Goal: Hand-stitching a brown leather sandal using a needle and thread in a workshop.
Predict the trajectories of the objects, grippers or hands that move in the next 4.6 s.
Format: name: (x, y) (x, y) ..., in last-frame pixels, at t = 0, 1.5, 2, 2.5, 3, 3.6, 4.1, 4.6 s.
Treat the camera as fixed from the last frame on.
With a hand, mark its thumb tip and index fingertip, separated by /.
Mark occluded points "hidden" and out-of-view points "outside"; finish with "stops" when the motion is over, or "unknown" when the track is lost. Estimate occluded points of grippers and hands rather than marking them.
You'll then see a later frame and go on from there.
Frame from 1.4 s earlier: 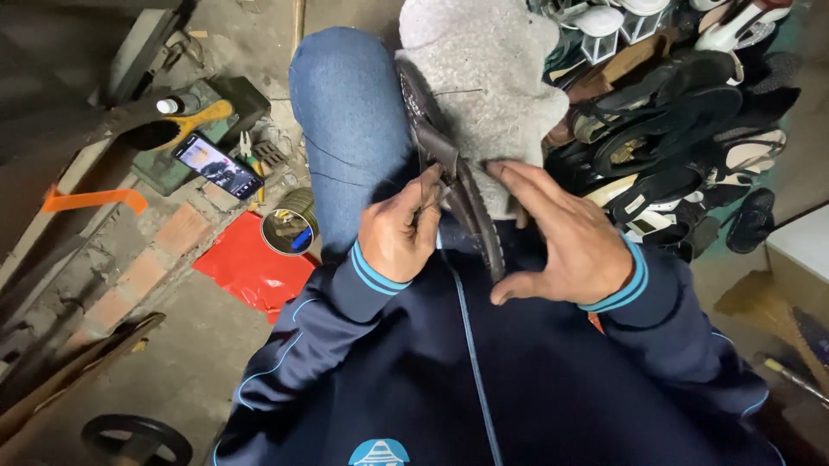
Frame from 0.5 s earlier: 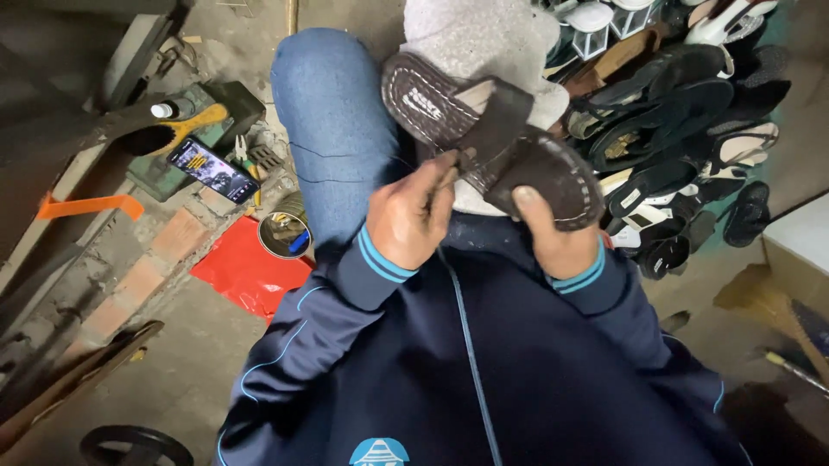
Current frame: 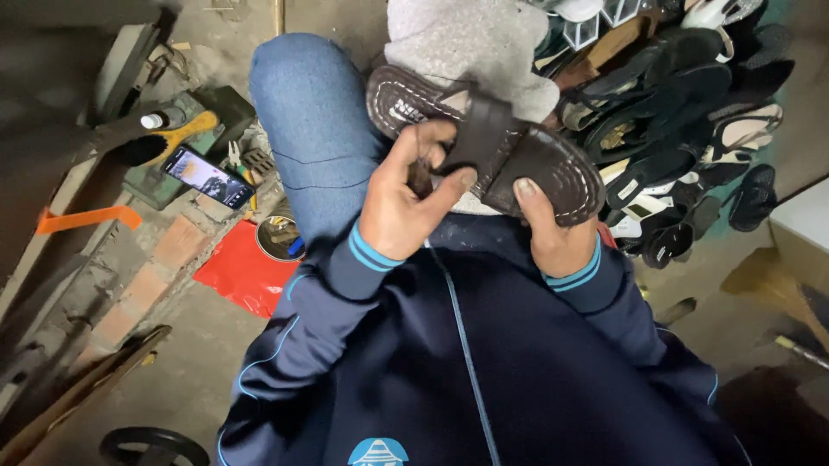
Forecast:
brown leather sandal: (484, 142) (525, 119) (524, 125) (525, 128) (522, 123) (525, 122) (449, 157) (447, 160)
stitching awl with round handle: (422, 176) (283, 226) (203, 260) (481, 173) (475, 168) (474, 172) (373, 207) (389, 197)
left hand: (464, 171)/(451, 133) (295, 227)/(285, 187) (219, 247)/(202, 222) (488, 208)/(496, 163) (485, 195)/(493, 154) (486, 200)/(497, 151) (406, 192)/(415, 167) (420, 181)/(429, 167)
right hand: (521, 171)/(516, 183) (578, 153)/(559, 164) (578, 157)/(548, 162) (575, 166)/(553, 161) (574, 154)/(552, 147) (575, 155)/(553, 155) (480, 211)/(479, 172) (485, 203)/(475, 161)

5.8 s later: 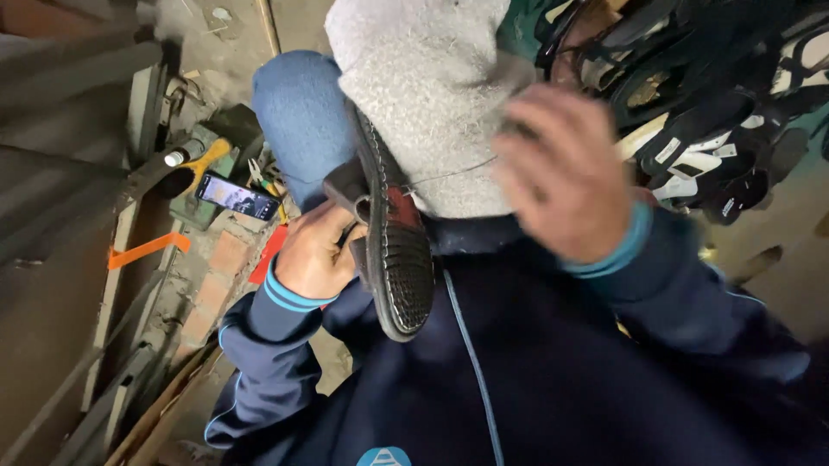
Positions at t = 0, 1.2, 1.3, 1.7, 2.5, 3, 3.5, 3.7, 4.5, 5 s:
brown leather sandal: (386, 220) (392, 234) (391, 238) (382, 246) (368, 235) (372, 243) (351, 254) (406, 222) (478, 139) (483, 135)
stitching awl with round handle: (346, 233) (363, 231) (363, 232) (347, 240) (319, 234) (300, 268) (321, 257) (332, 252) (367, 230) (384, 235)
black thread: (456, 172) (431, 191) (428, 192) (409, 199) (357, 203) (329, 204) (315, 186) (325, 184) (311, 201) (318, 206)
left hand: (365, 223)/(360, 229) (383, 224)/(378, 211) (387, 233)/(370, 215) (370, 234)/(350, 233) (346, 218)/(312, 231) (330, 256)/(301, 274) (303, 250)/(335, 267) (356, 237)/(327, 269) (403, 212)/(387, 208) (417, 206)/(405, 216)
right hand: (497, 157)/(500, 139) (448, 220)/(424, 180) (449, 218)/(419, 177) (422, 222)/(400, 187) (422, 227)/(394, 200) (439, 259)/(413, 275) (356, 360)/(346, 281) (470, 284)/(472, 201) (569, 120)/(560, 140) (585, 118)/(572, 144)

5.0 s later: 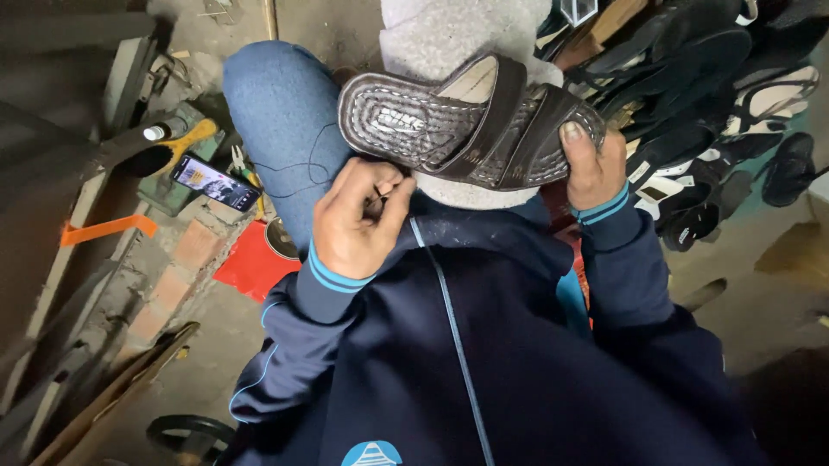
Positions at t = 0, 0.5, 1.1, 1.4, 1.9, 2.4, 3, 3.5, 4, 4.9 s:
brown leather sandal: (473, 127) (474, 129) (475, 131) (475, 132) (474, 136) (479, 134) (482, 137) (487, 132) (472, 133) (386, 181)
stitching awl with round handle: (376, 203) (419, 159) (383, 170) (403, 164) (419, 151) (421, 148) (400, 166) hidden hidden (320, 223)
black thread: (311, 168) (302, 156) (302, 156) (302, 156) (302, 156) (302, 156) (295, 169) (313, 179) (329, 182) hidden
left hand: (411, 178)/(399, 186) (438, 148)/(430, 147) (436, 167)/(442, 144) (406, 145)/(412, 140) (423, 147)/(410, 155) (431, 145)/(418, 147) (413, 147)/(404, 163) (214, 216)/(203, 203) (62, 296)/(35, 287) (336, 211)/(358, 187)
right hand: (569, 118)/(554, 143) (577, 130)/(567, 157) (577, 129)/(573, 159) (573, 134)/(568, 155) (567, 153)/(577, 171) (569, 152)/(575, 172) (574, 158)/(573, 173) (576, 155)/(571, 188) (545, 158)/(559, 189) (612, 180)/(610, 170)

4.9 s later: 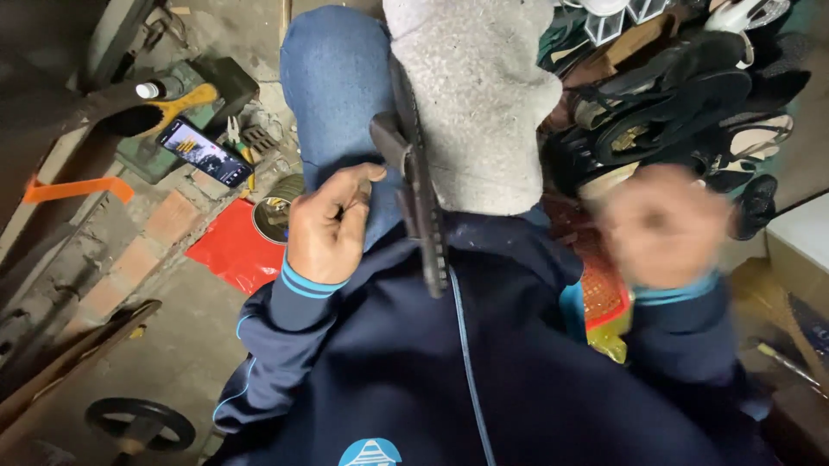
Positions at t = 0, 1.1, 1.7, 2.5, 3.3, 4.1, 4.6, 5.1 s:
brown leather sandal: (414, 175) (414, 175) (474, 145) (482, 150) (482, 143) stops
stitching awl with round handle: (339, 210) (336, 201) (394, 169) (335, 241) (400, 207) (420, 213) (419, 203) (422, 203)
left hand: (357, 199)/(383, 177) (360, 192)/(347, 171) (429, 173)/(425, 162) (356, 239)/(364, 205) (406, 217)/(417, 179) (427, 220)/(448, 184) (426, 214)/(447, 173) (426, 214)/(452, 175)
right hand: (631, 200)/(627, 190) (467, 323)/(458, 267) (537, 207)/(525, 183) (546, 207)/(547, 251) (549, 199)/(571, 238) (554, 198)/(572, 237) (558, 195)/(575, 236) (560, 191)/(579, 231)

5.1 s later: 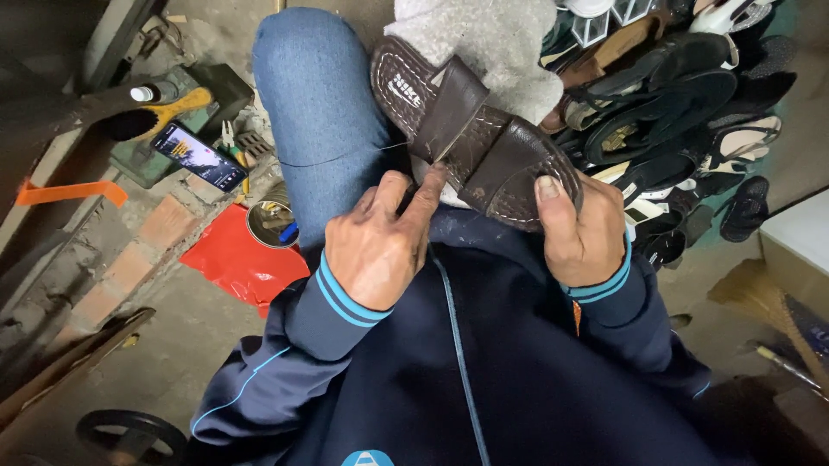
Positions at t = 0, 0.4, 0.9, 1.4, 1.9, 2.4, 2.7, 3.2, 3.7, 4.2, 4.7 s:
brown leather sandal: (474, 136) (475, 133) (476, 134) (473, 136) (471, 135) (469, 138) (454, 146) (442, 152) (441, 149) stops
stitching awl with round handle: (411, 194) (419, 191) (414, 189) (413, 183) (405, 179) (407, 178) (407, 174) (407, 167) (404, 184) (401, 184) (410, 161)
left hand: (415, 206)/(440, 166) (419, 211)/(450, 161) (419, 209)/(444, 161) (419, 204)/(445, 155) (411, 197)/(438, 151) (403, 206)/(436, 152) (402, 196)/(429, 149) (415, 181)/(443, 141) (432, 161)/(442, 176) (424, 167)/(450, 143) (419, 167)/(450, 150)
right hand: (548, 180)/(567, 221) (524, 181)/(524, 193) (527, 178)/(520, 191) (500, 193)/(498, 184) (499, 188)/(496, 185) (495, 193)/(490, 185) (485, 203)/(483, 186) (476, 204)/(478, 154) (472, 194)/(472, 150) (470, 191)/(471, 149) (467, 198)/(475, 152)

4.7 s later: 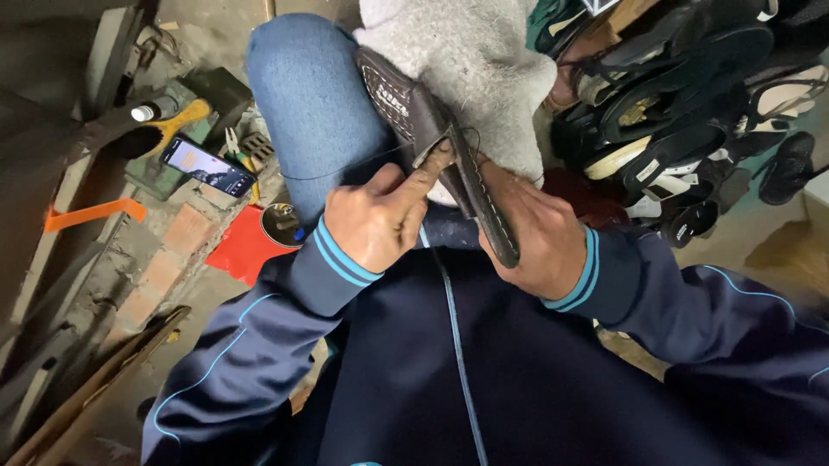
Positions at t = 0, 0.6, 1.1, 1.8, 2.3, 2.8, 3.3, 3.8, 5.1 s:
brown leather sandal: (440, 153) (437, 154) (437, 150) (432, 150) (446, 145) (437, 153) (404, 168) (369, 190) (381, 186)
stitching awl with round handle: (407, 181) (391, 200) (401, 175) (401, 176) (369, 209) (382, 187) (357, 212) (311, 222) (342, 208)
black thread: (334, 172) (334, 172) (334, 172) (334, 172) (334, 172) (334, 172) (334, 172) (334, 172) (410, 169)
left hand: (416, 187)/(447, 167) (424, 180)/(443, 181) (410, 186)/(440, 160) (415, 186)/(440, 165) (398, 189)/(428, 156) (393, 186)/(430, 158) (379, 189)/(389, 191) (336, 207)/(341, 200) (361, 189)/(364, 161)
right hand: (469, 215)/(474, 166) (466, 216)/(473, 165) (465, 214)/(472, 169) (460, 216)/(469, 170) (486, 202)/(475, 181) (467, 206)/(462, 168) (441, 282)/(437, 178) (437, 162)/(446, 140) (429, 183)/(402, 151)

